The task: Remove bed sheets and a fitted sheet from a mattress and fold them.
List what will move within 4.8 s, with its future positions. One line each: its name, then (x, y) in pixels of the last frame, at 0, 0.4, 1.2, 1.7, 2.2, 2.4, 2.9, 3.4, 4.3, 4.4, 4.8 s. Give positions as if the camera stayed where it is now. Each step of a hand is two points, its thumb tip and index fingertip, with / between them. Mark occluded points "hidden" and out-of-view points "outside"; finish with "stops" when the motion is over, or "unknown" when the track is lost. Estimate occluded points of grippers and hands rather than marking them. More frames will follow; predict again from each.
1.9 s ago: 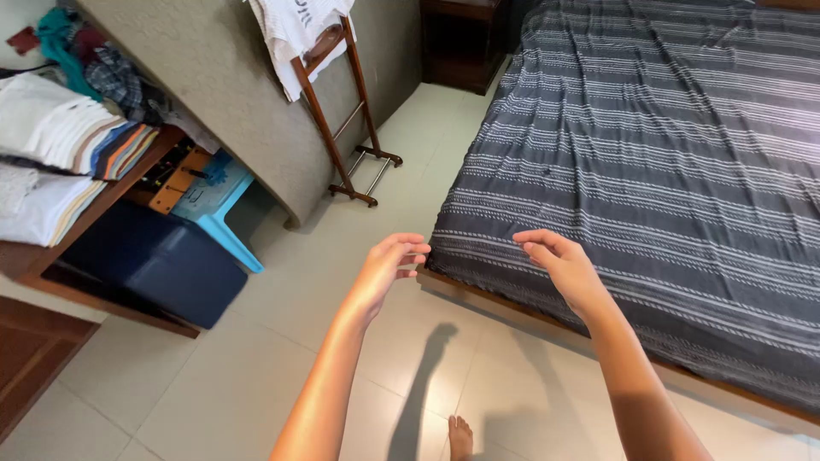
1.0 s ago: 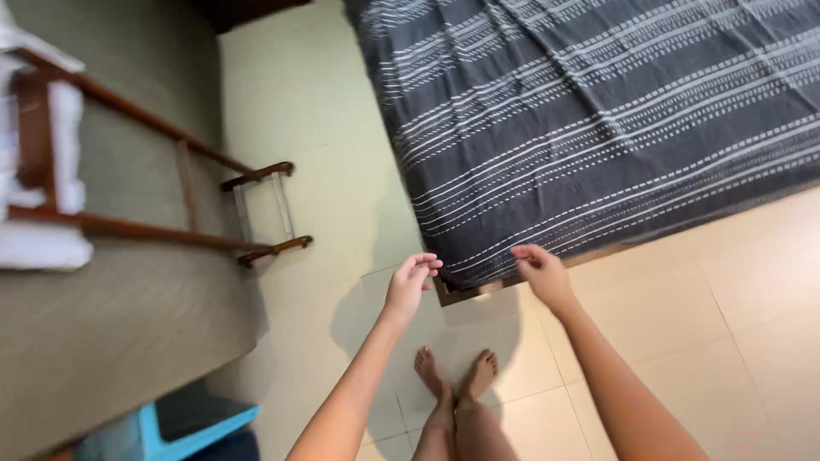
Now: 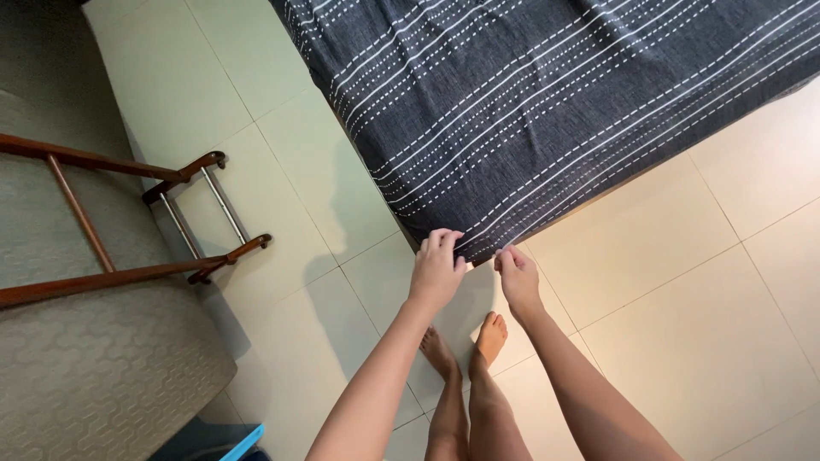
dark gray bed sheet with white stripes: (519, 96) (517, 104) (524, 107) (520, 104) (519, 108) (526, 107) (535, 101) (526, 89) (536, 54) (543, 39) (581, 10)
left hand: (462, 259)/(458, 235) (469, 243)/(469, 240) (475, 249)/(472, 251) (477, 244)/(472, 252) (440, 135)/(441, 153) (464, 215)/(461, 217) (465, 231)/(460, 236) (482, 207)/(480, 210) (388, 159)/(388, 129) (385, 147)/(393, 136) (540, 142)/(554, 150)
right hand: (502, 253)/(496, 264) (488, 185)/(480, 203) (491, 244)/(484, 243) (486, 240)/(483, 239) (496, 260)/(493, 249) (480, 276)/(475, 244) (476, 228)/(476, 228) (491, 237)/(487, 210) (542, 195)/(523, 204) (517, 213)/(523, 189) (544, 189)/(544, 161)

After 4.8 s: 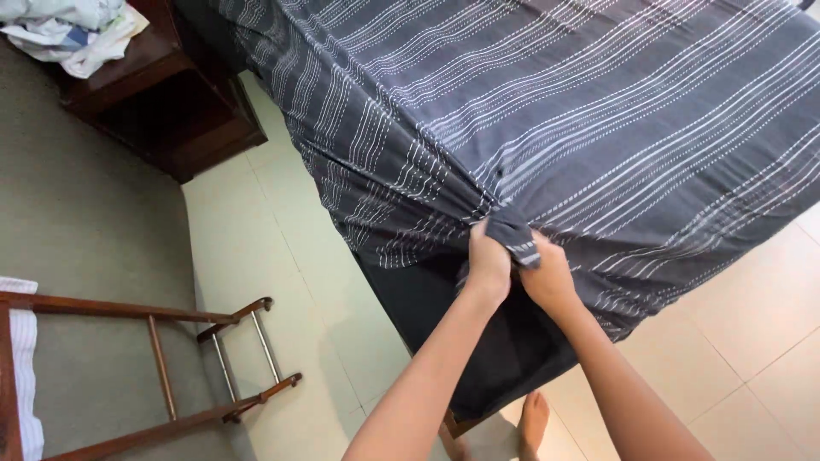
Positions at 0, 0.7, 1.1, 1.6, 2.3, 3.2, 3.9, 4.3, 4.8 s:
dark gray bed sheet with white stripes: (525, 141) (591, 90) (598, 84) (638, 61) (649, 73) (653, 72) (662, 73) (674, 74) (659, 84)
left hand: (506, 214)/(517, 218) (527, 173)/(523, 169) (580, 138)/(599, 138) (597, 151)/(580, 114) (536, 164)/(565, 154) (557, 149)/(565, 138) (633, 143)/(653, 154) (549, 141)/(562, 141) (612, 106)/(640, 108)
right hand: (522, 250)/(518, 232) (759, 108)/(734, 105) (618, 191)/(623, 137) (694, 146)/(686, 113) (672, 160)/(662, 119) (646, 187)/(623, 182) (641, 125)/(630, 100) (638, 164)/(626, 149) (600, 167)/(589, 167)

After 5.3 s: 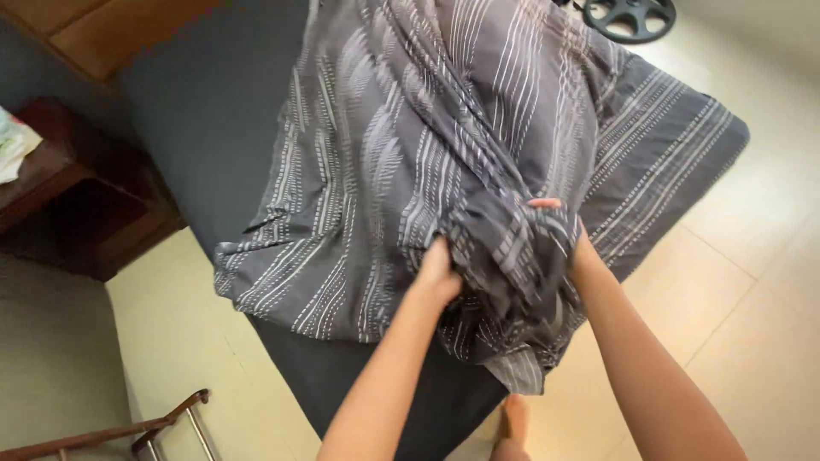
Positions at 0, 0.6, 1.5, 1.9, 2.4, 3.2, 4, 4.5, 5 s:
dark gray bed sheet with white stripes: (461, 192) (443, 172) (470, 115) (470, 79) (488, 34) outside outside outside outside
left hand: (457, 228)/(479, 226) (487, 257)/(441, 252) (486, 120)/(491, 122) (592, 125)/(573, 63) (659, 23)/(671, 14) (676, 9)/outside outside outside outside
right hand: (542, 216)/(530, 203) (550, 230)/(553, 230) (622, 147)/(617, 130) (604, 96)/(592, 81) (655, 88)/(656, 58) outside outside outside outside

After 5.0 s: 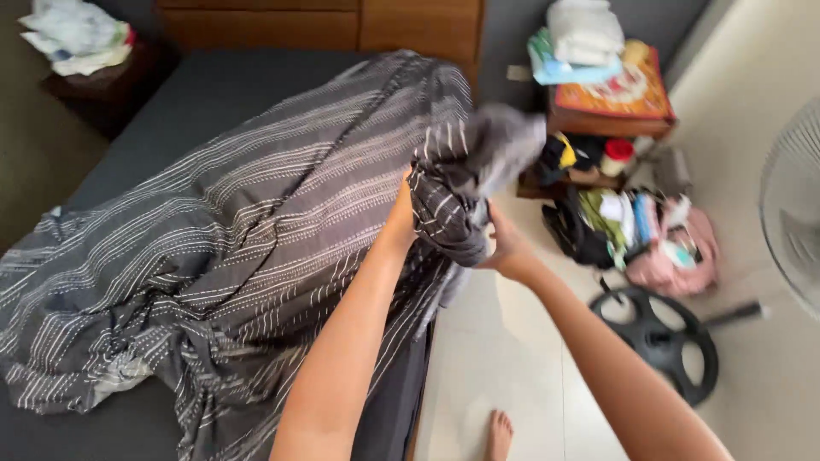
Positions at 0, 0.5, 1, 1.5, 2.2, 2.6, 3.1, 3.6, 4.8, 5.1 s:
dark gray bed sheet with white stripes: (269, 243) (279, 204) (299, 164) (310, 196) (322, 162) (324, 152) (331, 139) (277, 239) (229, 264) (233, 269)
left hand: (418, 161)/(443, 168) (343, 131)/(358, 133) (309, 153)/(301, 144) (372, 190)/(357, 194) (414, 135)/(389, 132) (408, 123)/(404, 119) (359, 117)/(361, 133) (275, 302)/(279, 305) (327, 327)/(287, 354) (313, 362)/(304, 412)
right hand: (470, 262)/(484, 208) (465, 109)/(459, 98) (369, 90)/(359, 82) (452, 147)/(451, 152) (397, 123)/(399, 125) (408, 91)/(412, 100) (366, 65)/(364, 72) (369, 154)/(364, 159) (311, 250)/(303, 249) (290, 204)/(293, 186)

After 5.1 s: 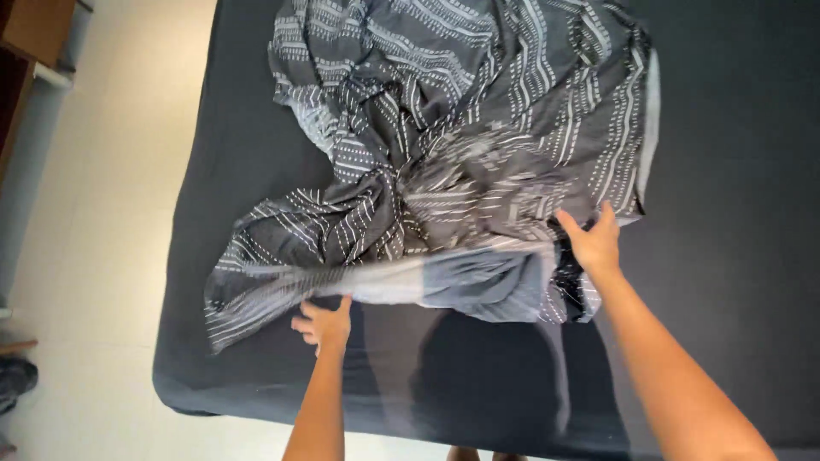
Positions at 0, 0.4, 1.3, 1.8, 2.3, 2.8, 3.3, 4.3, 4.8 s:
dark gray bed sheet with white stripes: (442, 166) (445, 162) (482, 193) (467, 148) (435, 121) (468, 185) (424, 194) (363, 254) (344, 264)
left hand: (353, 293)/(304, 298) (377, 217)/(331, 231) (444, 262)/(446, 256) (400, 241)/(378, 231) (410, 186)/(363, 180) (422, 287)/(417, 282) (352, 204)/(356, 185) (400, 279)/(378, 216) (333, 270)/(322, 240)
right hand: (557, 217)/(601, 202) (517, 254)/(566, 203) (630, 306)/(630, 284) (552, 170)/(564, 147) (492, 182)/(520, 145) (463, 280)/(468, 233) (474, 196)/(465, 167) (379, 315)/(374, 302) (427, 178)/(446, 180)

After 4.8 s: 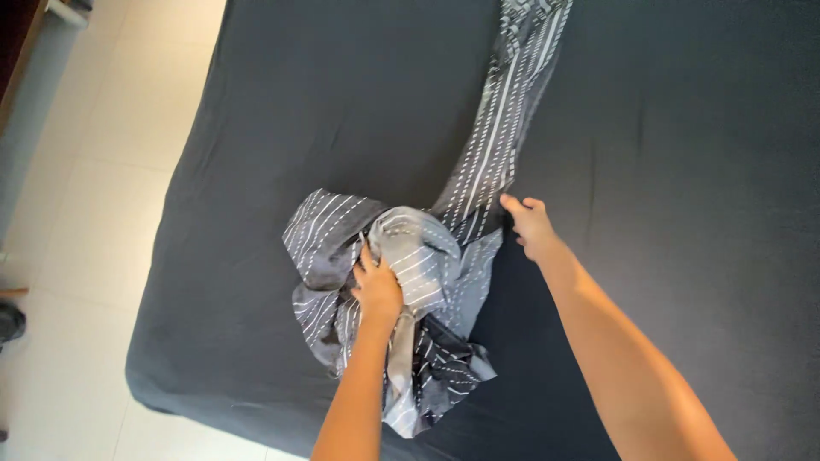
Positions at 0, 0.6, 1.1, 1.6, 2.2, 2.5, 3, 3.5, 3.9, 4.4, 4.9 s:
dark gray bed sheet with white stripes: (404, 275) (396, 288) (411, 258) (404, 241) (411, 279) outside outside outside outside outside outside
left hand: (392, 281)/(385, 248) (383, 267)/(369, 248) (354, 242)/(319, 244) (397, 283)/(370, 275) outside/(387, 395) unknown
right hand: (502, 199)/(518, 202) (442, 346)/(437, 334) (443, 240)/(481, 180) (450, 260)/(487, 219) (507, 357)/(498, 281) (353, 385)/(338, 269) outside outside outside outside outside

